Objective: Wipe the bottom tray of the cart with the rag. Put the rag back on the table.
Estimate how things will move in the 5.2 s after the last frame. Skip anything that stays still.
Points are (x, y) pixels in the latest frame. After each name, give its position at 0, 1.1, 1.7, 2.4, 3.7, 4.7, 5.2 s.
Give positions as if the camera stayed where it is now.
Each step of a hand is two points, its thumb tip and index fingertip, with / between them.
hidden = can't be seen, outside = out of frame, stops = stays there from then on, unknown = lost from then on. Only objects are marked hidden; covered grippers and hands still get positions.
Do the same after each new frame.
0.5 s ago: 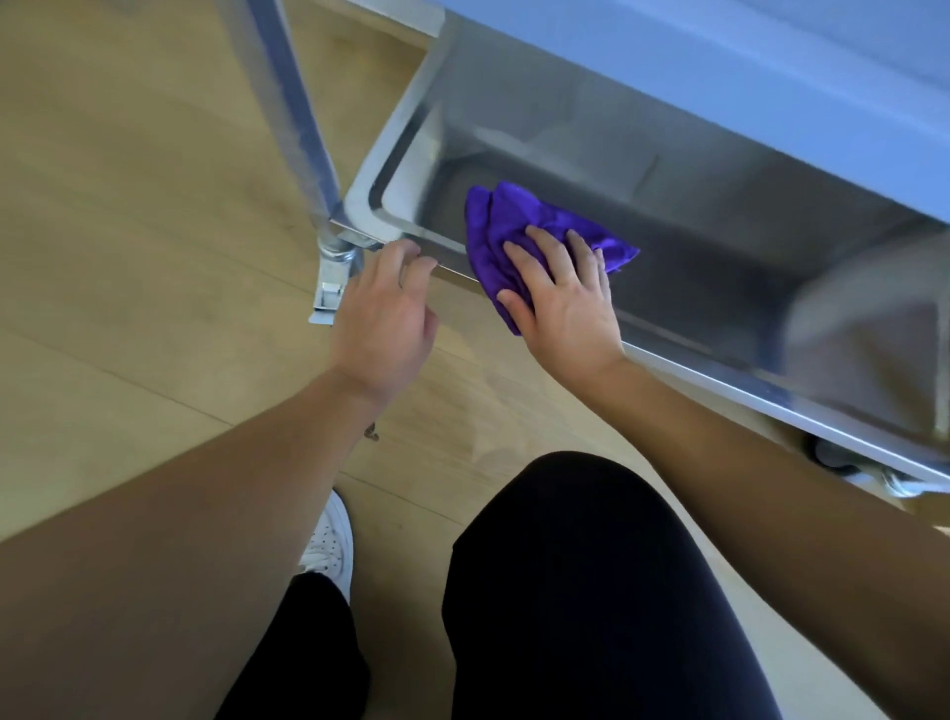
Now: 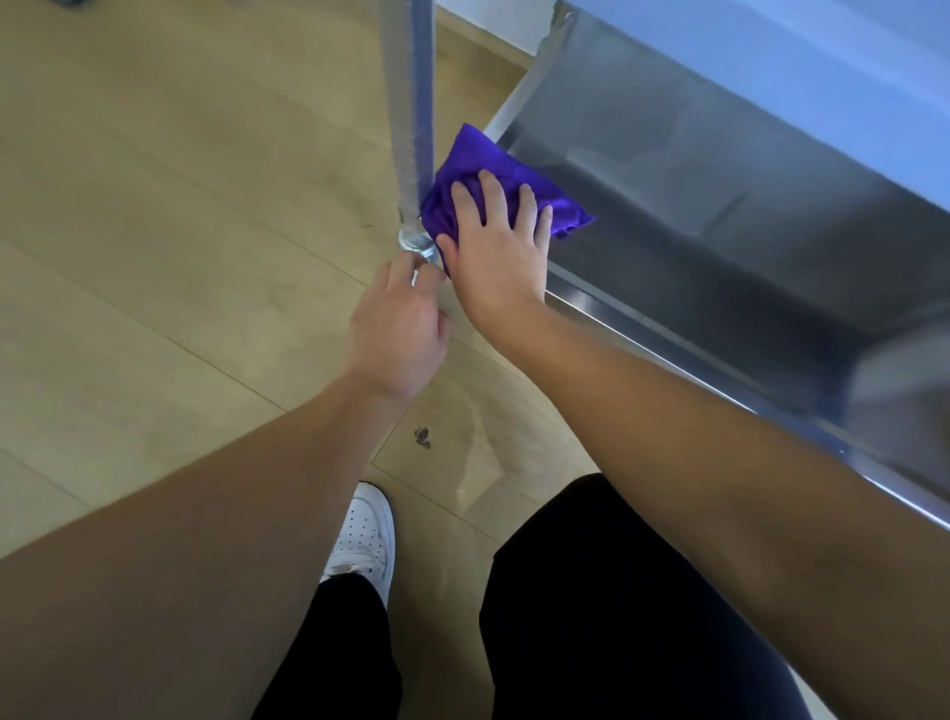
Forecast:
purple rag: (494, 190) (813, 384) outside outside hidden hidden hidden
left hand: (428, 313)/(432, 286) (738, 407)/(768, 383) (810, 472)/(845, 451) outside unknown
right hand: (447, 236)/(466, 188) (800, 418)/(800, 385) outside outside unknown

